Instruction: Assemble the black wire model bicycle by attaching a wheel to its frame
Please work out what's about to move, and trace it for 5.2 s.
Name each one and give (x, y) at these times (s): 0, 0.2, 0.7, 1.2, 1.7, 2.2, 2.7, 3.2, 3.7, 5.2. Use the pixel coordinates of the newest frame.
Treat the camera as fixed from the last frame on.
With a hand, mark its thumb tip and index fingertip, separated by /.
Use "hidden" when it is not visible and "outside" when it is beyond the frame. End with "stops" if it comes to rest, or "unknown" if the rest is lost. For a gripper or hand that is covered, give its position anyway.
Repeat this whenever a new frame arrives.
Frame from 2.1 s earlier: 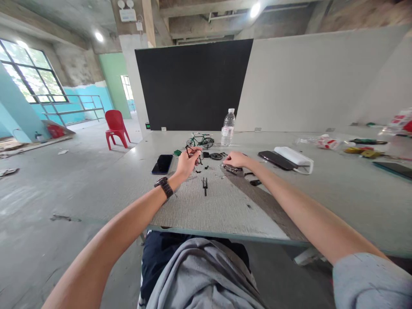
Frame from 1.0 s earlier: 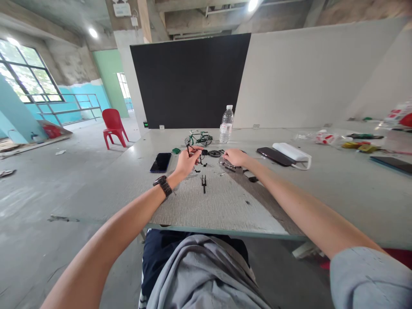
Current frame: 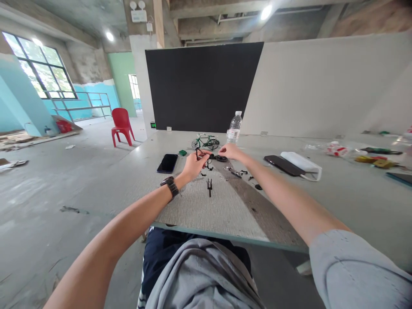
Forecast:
right hand: (218, 154)/(218, 155) (218, 156)/(219, 157) (220, 158)/(221, 160) (221, 157)/(219, 156) (218, 157)/(219, 155) (218, 157)/(218, 154) (217, 156)/(217, 150) (212, 154)/(211, 149) (218, 159)/(217, 153) (214, 161)/(214, 154)

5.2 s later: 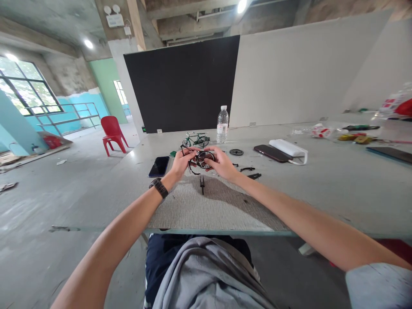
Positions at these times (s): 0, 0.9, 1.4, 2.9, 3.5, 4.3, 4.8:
black model bicycle frame: (192, 156) (192, 158) (194, 159) (197, 162) stops
black spoked model wheel: (206, 160) (202, 166) (201, 169) (205, 173) stops
left hand: (198, 152)/(200, 151) (199, 153)/(198, 156) (201, 155)/(201, 157) (208, 168)/(205, 163) stops
right hand: (203, 158)/(203, 151) (199, 166)/(201, 158) (198, 169)/(201, 160) (204, 158)/(205, 163) (205, 159)/(206, 163) (204, 159)/(204, 162) (205, 158)/(208, 161)

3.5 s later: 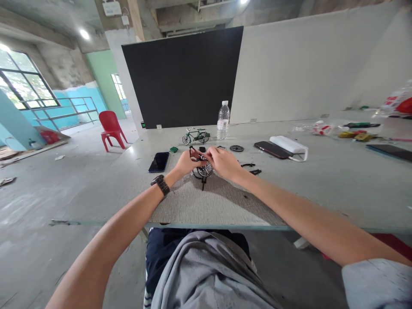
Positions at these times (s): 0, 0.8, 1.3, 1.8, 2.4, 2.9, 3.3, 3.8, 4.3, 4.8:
black model bicycle fork: (203, 183) (203, 183) (203, 183) (203, 183) (203, 183) (203, 183) (203, 183) (203, 183) (204, 184) (215, 186)

